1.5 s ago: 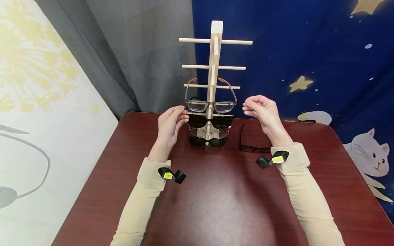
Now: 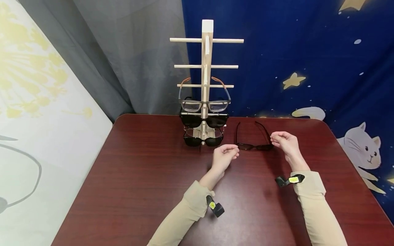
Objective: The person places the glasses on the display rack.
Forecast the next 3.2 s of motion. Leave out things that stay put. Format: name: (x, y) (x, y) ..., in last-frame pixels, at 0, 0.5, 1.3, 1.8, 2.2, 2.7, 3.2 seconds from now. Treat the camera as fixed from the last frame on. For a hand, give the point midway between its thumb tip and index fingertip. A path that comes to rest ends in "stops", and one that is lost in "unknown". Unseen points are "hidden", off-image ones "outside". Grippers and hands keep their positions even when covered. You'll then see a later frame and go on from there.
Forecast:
brown tortoiseshell sunglasses: (254, 146) (254, 146) (254, 146) (259, 149) (266, 151) (279, 150) (287, 145)
left hand: (235, 149) (234, 144) (232, 140) (237, 144) (244, 144) (252, 140) (253, 130)
right hand: (269, 134) (271, 136) (267, 139) (273, 141) (283, 143) (298, 140) (309, 133)

